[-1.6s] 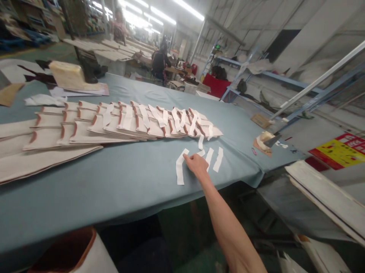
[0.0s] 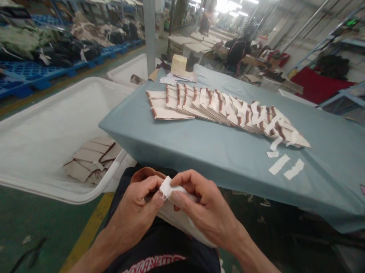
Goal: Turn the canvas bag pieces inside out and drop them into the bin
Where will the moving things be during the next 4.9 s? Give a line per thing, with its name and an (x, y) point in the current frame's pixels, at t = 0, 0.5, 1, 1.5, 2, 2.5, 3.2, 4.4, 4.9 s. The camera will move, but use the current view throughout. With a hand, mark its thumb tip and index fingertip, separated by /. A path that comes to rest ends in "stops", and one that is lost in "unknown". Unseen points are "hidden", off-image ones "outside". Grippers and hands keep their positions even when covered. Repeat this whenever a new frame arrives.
cream canvas bag with brown lining: (174, 212) (169, 213) (166, 208) (168, 209) (173, 212) (175, 215) (161, 183) (168, 219) (176, 223)
white fabric strip: (178, 193) (181, 199) (178, 197) (177, 196) (177, 194) (178, 197) (180, 193) (181, 229) (185, 234)
left hand: (167, 189)/(169, 201) (161, 188)/(165, 203) (165, 185)/(164, 205) (167, 184)/(163, 206) (170, 178)/(171, 202) unknown
right hand: (170, 193)/(168, 188) (171, 186)/(177, 196) (175, 192)/(180, 204) (173, 193)/(182, 205) (174, 192)/(181, 202) (176, 197)/(184, 205) (188, 206)/(193, 216) (198, 216)/(187, 181) (167, 207)/(186, 200)

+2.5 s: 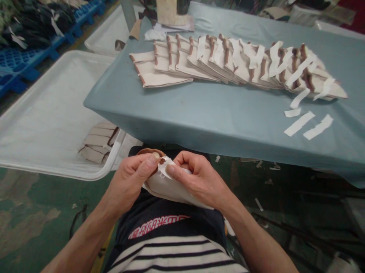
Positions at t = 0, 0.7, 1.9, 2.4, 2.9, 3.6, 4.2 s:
cream canvas bag with brown lining: (167, 186) (148, 158) (159, 191) (168, 193) (168, 196) (172, 195) (173, 195)
white fabric strip: (169, 168) (171, 164) (166, 199) (171, 203) (169, 204) (166, 216) (172, 235)
right hand: (166, 169)/(177, 175) (175, 176)/(188, 185) (174, 187)/(170, 150) (144, 179)/(173, 170) (173, 162)/(170, 172) (153, 175)/(180, 178) (173, 187)/(179, 203)

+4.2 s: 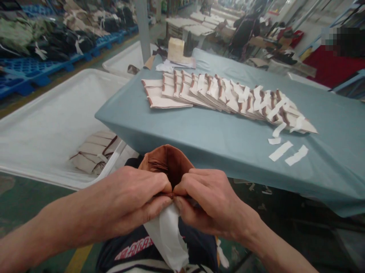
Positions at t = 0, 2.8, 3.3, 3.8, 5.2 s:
cream canvas bag with brown lining: (165, 212) (105, 157) stops
cream canvas bag with brown lining: (160, 96) (150, 113) (153, 125) (166, 181) (166, 207)
left hand: (165, 196)/(155, 209) (126, 117)/(128, 122) (138, 139)/(135, 131) (155, 163)/(159, 170) (164, 177)/(163, 192)
right hand: (176, 194)/(180, 209) (145, 145)/(142, 147) (166, 158)/(161, 161) (180, 203)/(178, 202) (160, 181)/(169, 187)

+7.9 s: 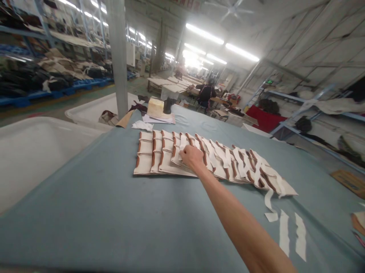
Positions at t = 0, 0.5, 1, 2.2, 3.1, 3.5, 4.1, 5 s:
white fabric strip: (182, 145) outside hidden hidden hidden hidden hidden hidden
right hand: (176, 150)/(180, 147) (170, 270)/(182, 272) outside unknown

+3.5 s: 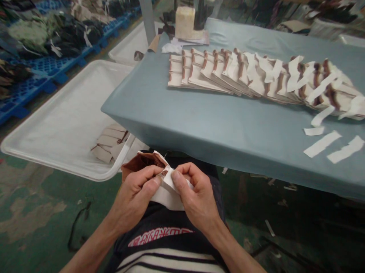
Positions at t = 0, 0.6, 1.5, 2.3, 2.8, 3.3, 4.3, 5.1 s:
cream canvas bag with brown lining: (160, 188) (156, 187) (157, 190) (164, 198) (155, 217) (156, 220) (150, 233) (150, 229)
white fabric strip: (172, 180) (168, 177) (166, 189) (178, 202) (174, 229) (162, 235) (157, 255) outside
left hand: (162, 176)/(170, 184) (156, 171)/(167, 180) (160, 181)/(162, 191) (162, 168)/(165, 181) (159, 175)/(156, 193) (154, 181)/(162, 186) (143, 200)/(161, 197) (151, 217)/(131, 236)
right hand: (170, 172)/(175, 182) (168, 171)/(170, 179) (163, 177)/(167, 185) (166, 159)/(167, 185) (145, 207)/(159, 173) (168, 189)/(177, 198) (157, 201)/(172, 215) (158, 224)/(167, 234)

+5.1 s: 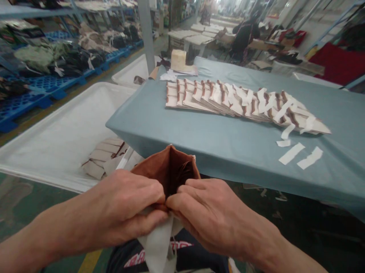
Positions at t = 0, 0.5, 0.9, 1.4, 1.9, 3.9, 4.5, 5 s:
cream canvas bag with brown lining: (163, 212) (166, 216) (174, 218) (189, 219) (182, 207) (163, 228) (165, 227) (169, 219)
white fabric strip: (159, 244) (164, 230) (173, 239) (146, 205) (124, 178) hidden hidden hidden
left hand: (163, 204)/(148, 220) (161, 197)/(140, 213) (174, 214)/(151, 219) unknown
right hand: (171, 204)/(175, 219) (170, 200)/(180, 213) (158, 207)/(184, 208) (183, 239)/(179, 193) (199, 190)/(202, 204) (169, 193)/(175, 201) (172, 190)/(174, 193) (175, 189)/(181, 194)

